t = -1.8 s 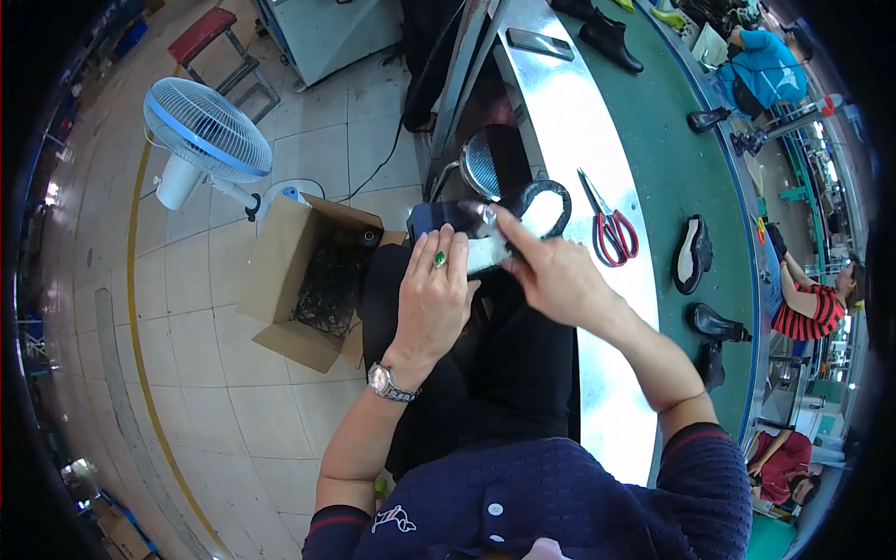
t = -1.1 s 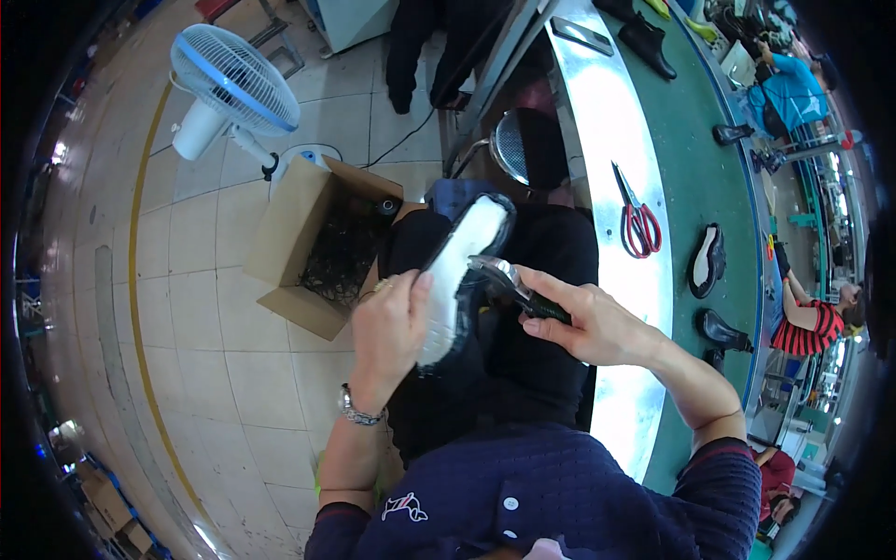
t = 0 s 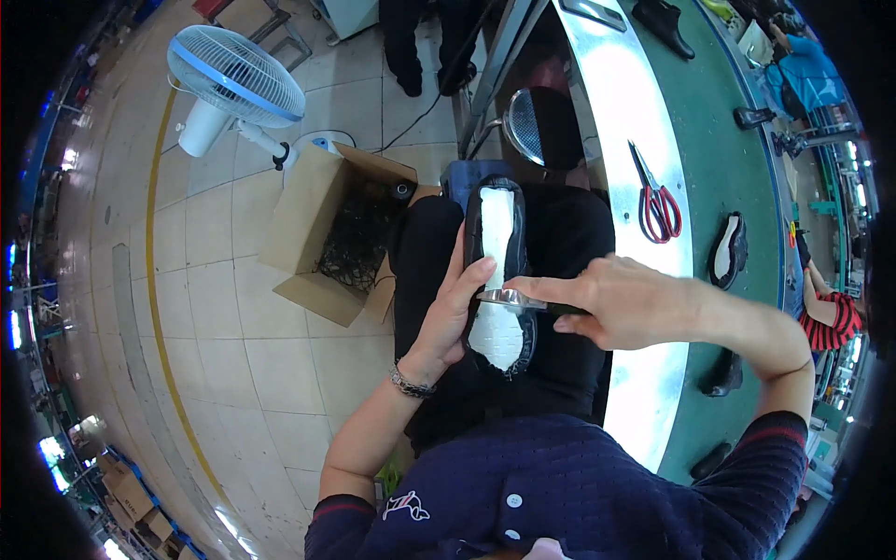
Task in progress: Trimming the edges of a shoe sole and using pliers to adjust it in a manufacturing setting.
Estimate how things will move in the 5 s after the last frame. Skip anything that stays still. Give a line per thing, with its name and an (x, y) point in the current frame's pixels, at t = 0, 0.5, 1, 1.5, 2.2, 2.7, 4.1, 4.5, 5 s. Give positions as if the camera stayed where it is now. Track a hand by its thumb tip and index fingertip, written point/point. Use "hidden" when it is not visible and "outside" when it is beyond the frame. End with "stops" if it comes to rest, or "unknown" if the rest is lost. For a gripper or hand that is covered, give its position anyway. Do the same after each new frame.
dark-handled lasting pliers: (525, 301) (486, 230) (481, 269) (506, 294) (519, 349) (468, 332) (462, 338) (470, 346) (507, 309)
left hand: (487, 258)/(475, 222) (491, 264)/(476, 227) (500, 295)/(471, 232) (473, 298)/(471, 240) (490, 308)/(472, 256) (506, 330)/(469, 260) (481, 326)/(449, 273) (500, 342)/(462, 266) (466, 341)/(472, 282)
right hand: (560, 323)/(511, 282) (539, 248)/(474, 207) (533, 285)/(477, 239) (547, 316)/(501, 268) (572, 339)/(506, 331) (532, 335)/(466, 297) (544, 335)/(471, 300) (541, 347)/(461, 325) (548, 330)/(507, 277)

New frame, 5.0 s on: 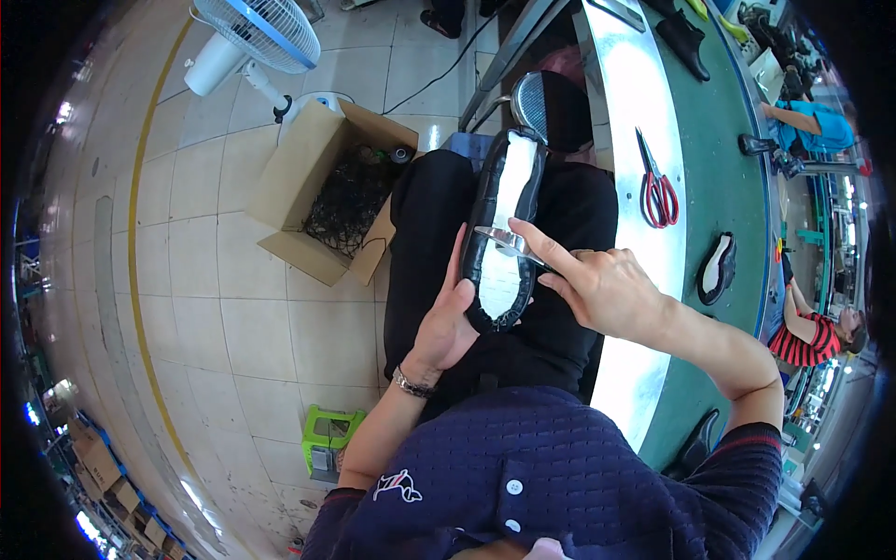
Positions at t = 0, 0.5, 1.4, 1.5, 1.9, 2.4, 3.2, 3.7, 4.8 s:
black ankle boot with white insole: (505, 227) (497, 226) (483, 245) (477, 245) (487, 243) (498, 296) (465, 245) (486, 223) (718, 216)
dark-handled lasting pliers: (521, 248) (503, 302) (484, 171) (495, 173) (631, 246) (586, 347) (639, 310) stops
left hand: (473, 283)/(479, 231) (515, 328)/(473, 243) (496, 257)/(500, 242) (505, 233)/(493, 210) (533, 287)/(503, 194) (519, 350)/(509, 236) (559, 251)/(586, 226) (614, 270)/(590, 162) (436, 197)/(399, 163)
right hand: (554, 282)/(521, 221) (539, 325)/(461, 324) (553, 225)/(492, 169) (548, 217)/(492, 157) (635, 245)/(610, 235) (575, 338)/(559, 358) (624, 312)/(614, 289) (618, 296)/(600, 248) (684, 83)/(686, 80)

